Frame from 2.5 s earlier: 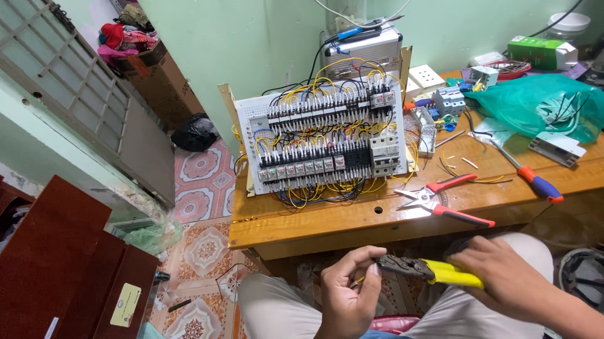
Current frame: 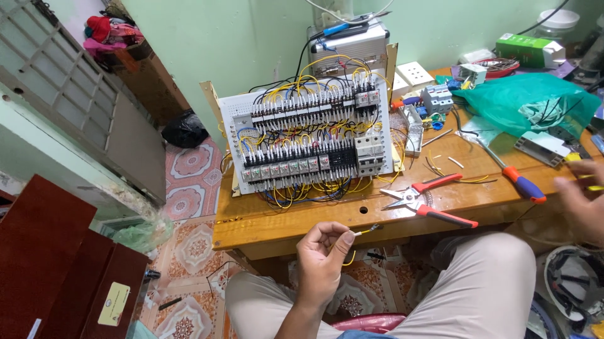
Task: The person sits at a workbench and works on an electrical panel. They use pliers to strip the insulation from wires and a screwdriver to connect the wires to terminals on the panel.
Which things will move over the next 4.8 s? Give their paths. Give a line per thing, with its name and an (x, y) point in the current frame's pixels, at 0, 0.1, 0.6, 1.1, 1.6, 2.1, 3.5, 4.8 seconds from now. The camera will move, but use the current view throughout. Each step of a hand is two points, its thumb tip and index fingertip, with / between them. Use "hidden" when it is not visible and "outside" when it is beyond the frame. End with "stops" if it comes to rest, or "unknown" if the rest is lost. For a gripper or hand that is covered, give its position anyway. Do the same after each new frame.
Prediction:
yellow-handled crimping pliers: (585, 173) (601, 182) stops
short yellow wire with terminal: (353, 252) (360, 252) (354, 248) (372, 261) (355, 265) (365, 282) (353, 272) (353, 276)
left hand: (353, 235)/(348, 232) (359, 235)/(353, 231) (371, 244)/(364, 241) (378, 243)/(369, 242) (335, 235)/(327, 230) (326, 253)/(312, 243) (354, 255)/(354, 253) (356, 251)/(357, 251)
right hand: (538, 182)/(541, 171) (494, 207)/(493, 194) (385, 236)/(391, 246) (389, 239)/(392, 245) (361, 277)/(363, 281) (388, 279)/(384, 274) (445, 165)/(443, 161) (433, 165)/(433, 166)

